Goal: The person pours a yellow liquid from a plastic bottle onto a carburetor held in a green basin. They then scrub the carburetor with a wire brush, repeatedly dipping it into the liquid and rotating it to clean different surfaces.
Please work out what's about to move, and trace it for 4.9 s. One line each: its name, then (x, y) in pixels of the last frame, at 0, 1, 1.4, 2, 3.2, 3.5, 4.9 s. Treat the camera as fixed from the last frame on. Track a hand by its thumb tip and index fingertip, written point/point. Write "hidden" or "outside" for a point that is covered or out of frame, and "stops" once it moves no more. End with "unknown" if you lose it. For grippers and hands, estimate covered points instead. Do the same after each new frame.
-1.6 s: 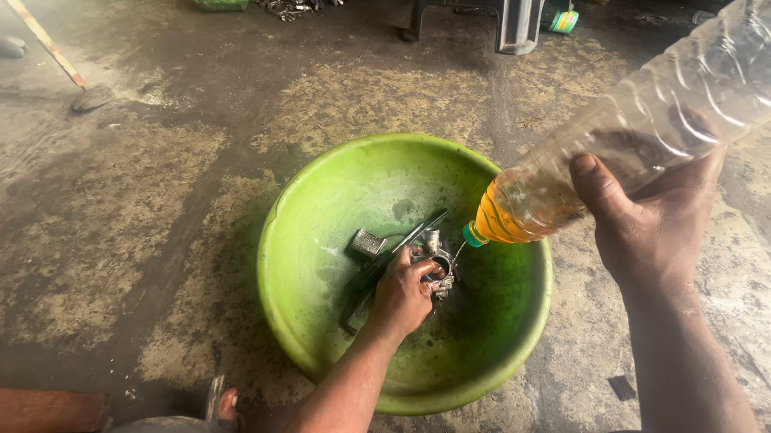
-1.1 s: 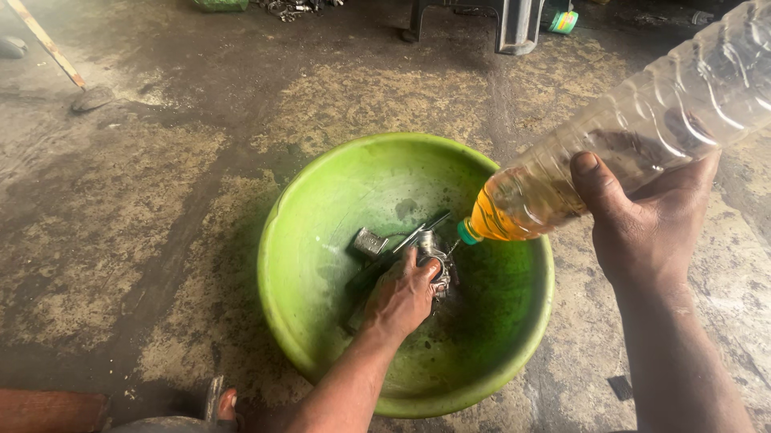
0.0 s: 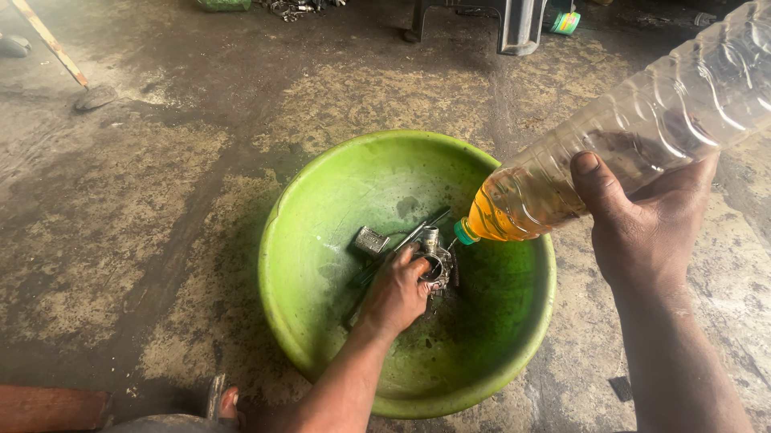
clear plastic bottle with green cap: (634, 130) (637, 131) (645, 129) (650, 124) (618, 129) (615, 130) (610, 129)
metal carburetor: (435, 263) (438, 265) (438, 261) (456, 284) (457, 285) (447, 288) (447, 288)
left hand: (426, 284)/(428, 262) (430, 286)/(436, 272) (440, 269)/(426, 257) (441, 272)/(443, 262) (436, 270)/(438, 259) (422, 274)/(428, 268) (427, 295)/(425, 289)
right hand: (578, 157)/(674, 105) (585, 161)/(677, 111) (587, 161)/(689, 113) (594, 158)/(690, 103) (566, 166)/(661, 109) (560, 166)/(656, 113) (554, 170)/(649, 110)

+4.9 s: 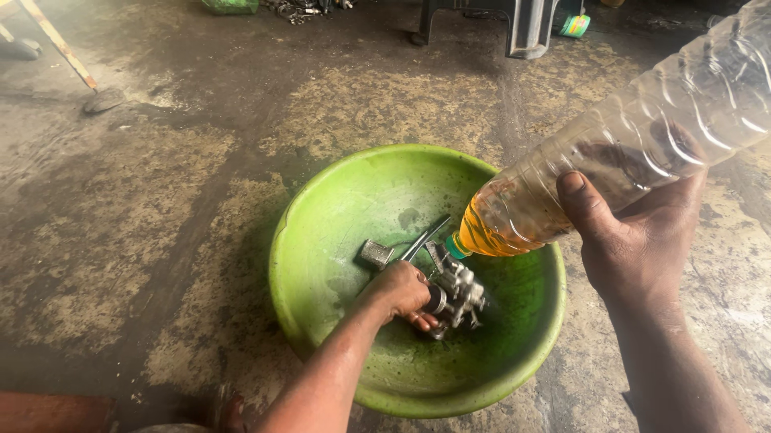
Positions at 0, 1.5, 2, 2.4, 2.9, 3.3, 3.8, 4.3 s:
clear plastic bottle with green cap: (624, 140) (619, 140) (612, 140) (609, 143) (608, 142) (613, 140) (618, 139) (607, 149)
metal carburetor: (454, 295) (447, 289) (450, 287) (459, 296) (460, 301) (468, 295) (465, 292) (464, 315)
left hand: (433, 301)/(432, 296) (433, 278)/(430, 271) (434, 277)/(427, 274) (447, 286)/(436, 285) (444, 284)/(450, 277) (451, 288)/(451, 269) (451, 284)/(450, 276) (442, 295)/(446, 282)
right hand: (567, 181)/(664, 120) (558, 186)/(647, 130) (549, 193)/(635, 135) (541, 191)/(627, 136) (544, 190)/(631, 136) (552, 190)/(636, 133) (561, 183)/(643, 127) (539, 199)/(619, 132)

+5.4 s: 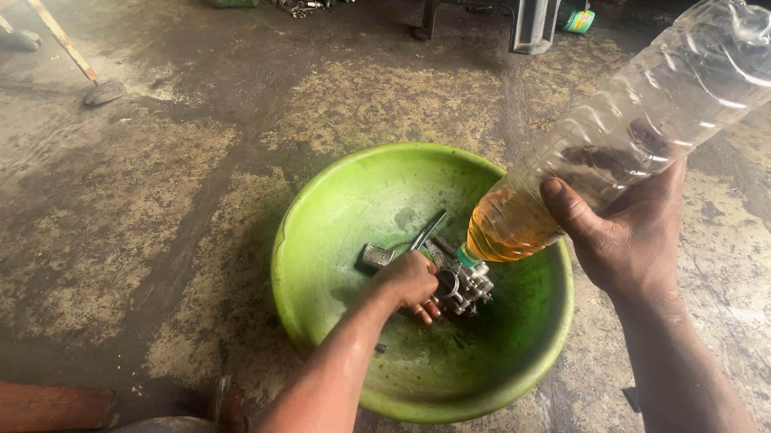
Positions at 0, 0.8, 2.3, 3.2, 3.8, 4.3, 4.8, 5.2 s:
clear plastic bottle with green cap: (617, 135) (614, 130) (594, 134) (588, 141) (592, 140) (591, 141) (601, 144) (598, 140)
metal carburetor: (463, 286) (463, 282) (457, 281) (464, 283) (462, 280) (469, 280) (437, 277) (446, 273)
left hand: (432, 288)/(438, 291) (443, 290)/(440, 274) (441, 289)/(433, 277) (441, 290)/(435, 271) (444, 287)/(445, 284) (458, 281)/(436, 285) (415, 300)/(415, 273) (452, 293)/(433, 231)
right hand: (551, 187)/(633, 117) (553, 185)/(639, 122) (538, 190)/(623, 122) (533, 192)/(613, 130) (538, 193)/(621, 130) (533, 197)/(614, 133) (547, 190)/(636, 130) (536, 196)/(631, 131)

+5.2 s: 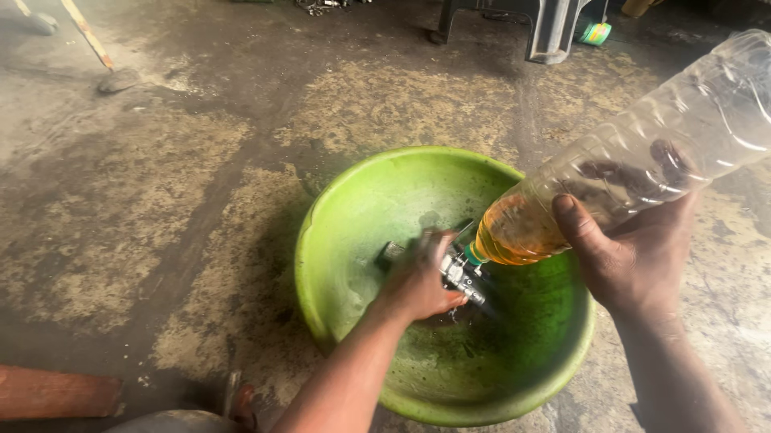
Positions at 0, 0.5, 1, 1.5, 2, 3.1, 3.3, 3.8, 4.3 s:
metal carburetor: (459, 278) (455, 296) (457, 299) (465, 302) (460, 310) (466, 305) (467, 297) (471, 313) (475, 309)
left hand: (464, 298)/(448, 236) (450, 309)/(436, 269) (451, 309)/(450, 266) (465, 326)/(456, 294) (459, 325)/(446, 296) (443, 300)/(460, 291) (485, 311)/(452, 307) (476, 316)/(452, 307) (484, 315)/(466, 298)
right hand: (562, 206)/(658, 146) (573, 200)/(659, 145) (571, 197)/(656, 137) (581, 202)/(662, 143) (558, 210)/(629, 136) (556, 219)/(624, 137) (555, 219)/(624, 146) stops

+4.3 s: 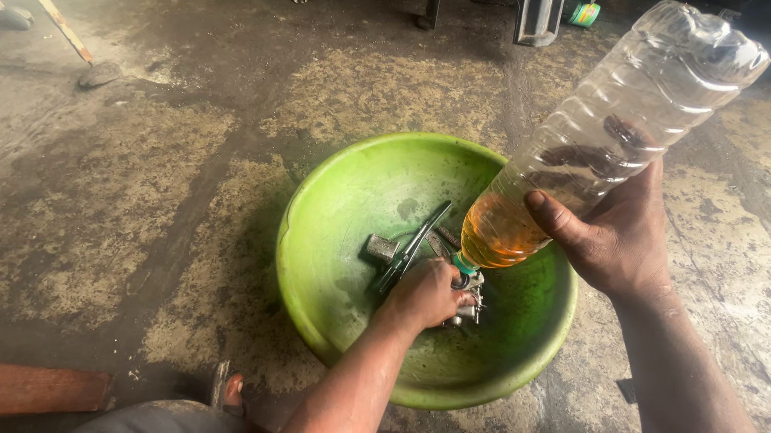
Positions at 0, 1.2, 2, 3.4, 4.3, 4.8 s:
metal carburetor: (465, 295) (466, 298) (471, 285) (470, 287) (471, 279) (481, 280)
left hand: (473, 300)/(456, 284) (465, 301)/(461, 285) (473, 309)/(452, 291) (472, 297)/(464, 277) (479, 314)/(453, 279) (466, 281)/(464, 269)
right hand: (536, 202)/(603, 123) (542, 202)/(612, 122) (537, 204)/(613, 116) (541, 202)/(620, 116) (538, 206)/(613, 116) (544, 207)/(614, 119)

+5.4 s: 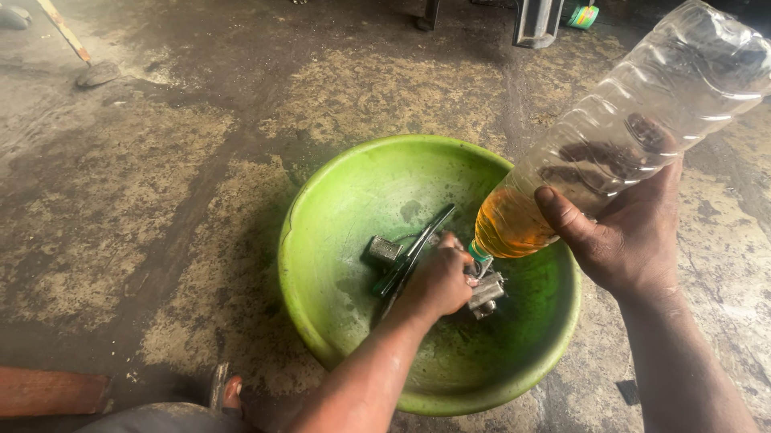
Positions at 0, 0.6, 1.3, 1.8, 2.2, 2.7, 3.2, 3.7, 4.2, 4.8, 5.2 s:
metal carburetor: (481, 287) (483, 285) (481, 282) (480, 273) (482, 284) (482, 272) (481, 279) (481, 279) (472, 290) (473, 283) (467, 271)
left hand: (469, 278)/(473, 261) (483, 287)/(465, 262) (470, 288)/(459, 281) (497, 297)/(458, 264) (467, 306)/(482, 273) (500, 293)/(470, 256) (499, 303)/(470, 272) (497, 304)/(469, 269) (481, 310)/(458, 279) (477, 296)/(458, 280) (473, 299)/(462, 264)

